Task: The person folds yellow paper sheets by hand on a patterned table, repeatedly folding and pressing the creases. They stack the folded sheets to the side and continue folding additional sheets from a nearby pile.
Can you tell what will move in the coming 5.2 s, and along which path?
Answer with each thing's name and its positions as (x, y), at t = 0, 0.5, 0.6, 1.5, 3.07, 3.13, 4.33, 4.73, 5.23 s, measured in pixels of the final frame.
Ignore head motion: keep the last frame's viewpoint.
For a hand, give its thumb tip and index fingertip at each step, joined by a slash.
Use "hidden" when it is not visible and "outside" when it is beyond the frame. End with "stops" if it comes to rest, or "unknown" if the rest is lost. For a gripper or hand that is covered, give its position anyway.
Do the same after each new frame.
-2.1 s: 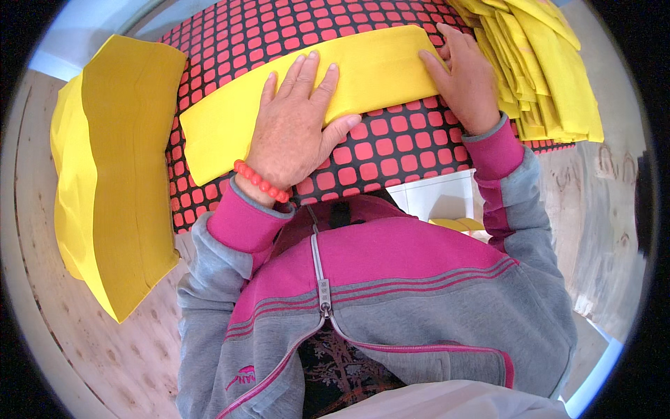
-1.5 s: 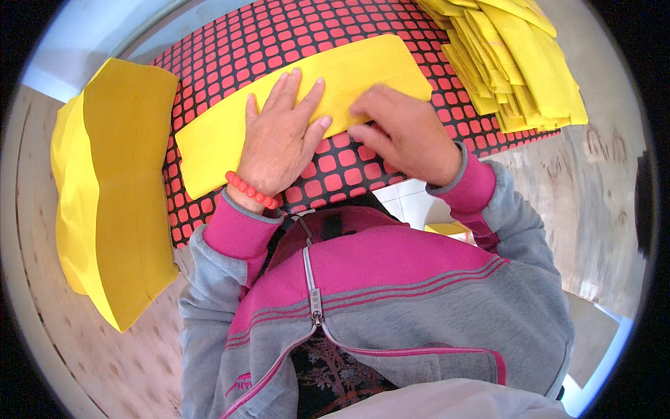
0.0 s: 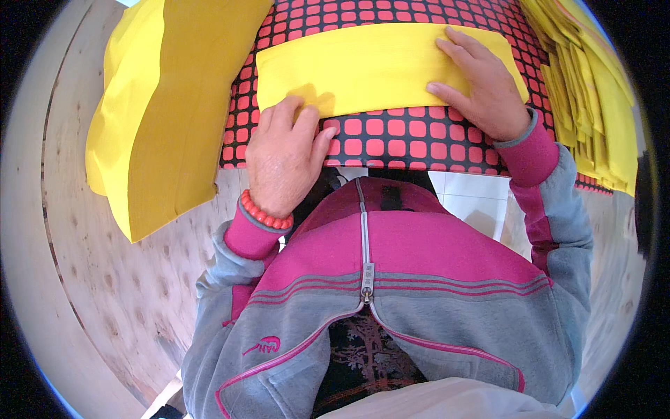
folded yellow paper: (382, 67) (385, 67) (385, 66) (401, 59) (389, 60) (387, 61) (400, 94) (401, 4) (388, 43)
left hand: (330, 130)/(313, 118) (434, 62)/(424, 31) (432, 61)/(412, 27) (356, 80)/(324, 37) (332, 82)/(312, 47) (328, 116)/(317, 78) (378, 115)/(390, 79) outside (362, 50)/(374, 37)
right hand: (437, 84)/(446, 41) (434, 82)/(444, 39) (435, 81)/(445, 39) (357, 58)/(359, 33) (452, 36)/(450, 19) (458, 35)/(461, 21) outside unknown

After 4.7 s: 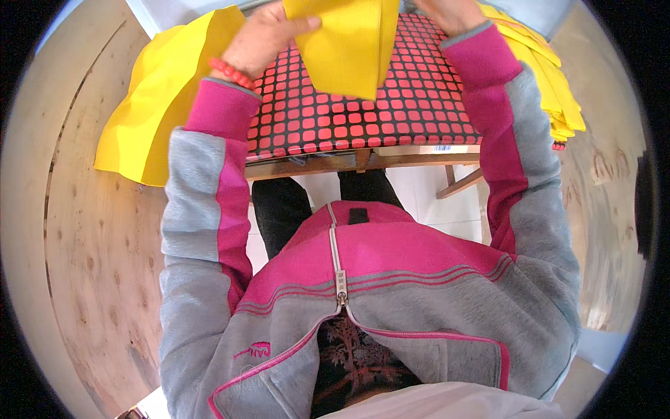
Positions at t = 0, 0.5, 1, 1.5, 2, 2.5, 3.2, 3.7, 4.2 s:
folded yellow paper: (345, 31) (345, 64) (336, 81) (338, 65) (338, 61) (336, 81) (335, 82) (330, 91) (343, 107)
left hand: (313, 22)/(319, 19) (327, 71)/(335, 65) (303, 96)/(295, 68) (343, 125)/(336, 90) (331, 155)/(339, 107) (317, 181)/(320, 128) (329, 178)/(343, 147) (281, 169)/(311, 171) (281, 162)/(286, 147)
right hand: outside (372, 31)/(360, 34) (390, 46)/(387, 51) (322, 91)/(308, 77) (333, 53)/(326, 39) (344, 28)/(343, 21) (343, 33)/(343, 20) (354, 23)/(358, 20) (402, 68)/(407, 64)

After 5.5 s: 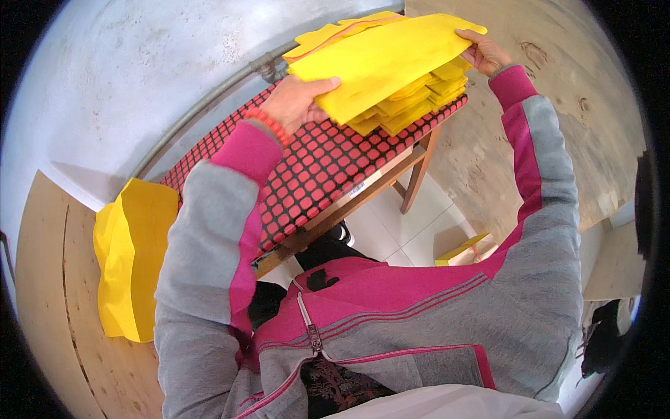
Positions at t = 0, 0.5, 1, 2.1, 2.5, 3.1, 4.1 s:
left hand: (335, 82)/(337, 77) (340, 72)/(340, 76) (337, 72)/(342, 80) (241, 318)/(250, 319) (254, 322)/(259, 320) (260, 315)/(265, 316) (253, 339)/(259, 339)
right hand: (454, 29)/(451, 30) (452, 34)/(453, 38) (451, 37)/(451, 40) (274, 273)/(271, 268) (265, 237)/(258, 229) (270, 232)/(268, 227) (262, 246)/(259, 233)

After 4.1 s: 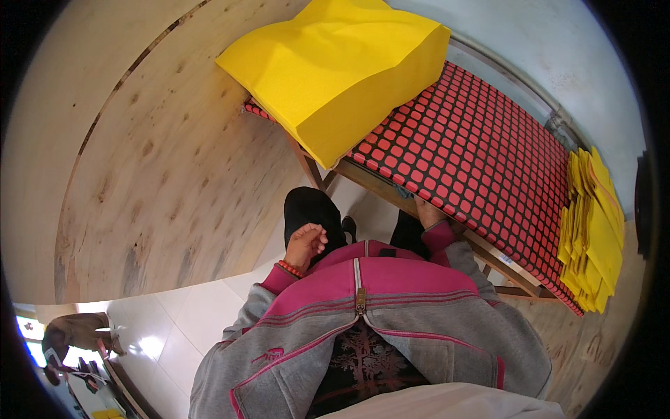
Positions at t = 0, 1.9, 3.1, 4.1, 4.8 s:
left hand: (318, 224)/(321, 231) (331, 238)/(331, 242) (328, 248)/(327, 255) stops
right hand: (416, 187)/(424, 177) (524, 175)/(514, 175) (501, 215)/(490, 216) (475, 207)/(464, 210) (528, 240)/(516, 245)

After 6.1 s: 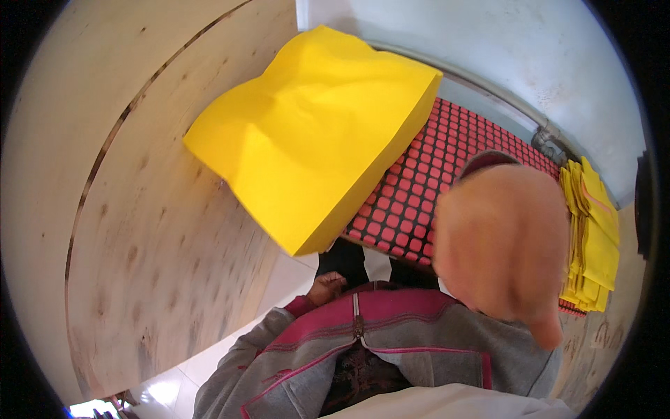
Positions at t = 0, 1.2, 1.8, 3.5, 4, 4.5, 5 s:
left hand: (342, 277)/(344, 281) (335, 282)/(337, 286) (329, 278)/(331, 283) (244, 201)/(264, 186) (247, 204)/(270, 192) (267, 212)/(268, 202) (262, 201)/(261, 192)
right hand: (530, 334)/(500, 338) (414, 231)/(420, 222) (393, 238)/(394, 229) (320, 226)/(302, 213) (308, 217)/(298, 208) (309, 209)/(310, 198) (314, 213)/(308, 201)

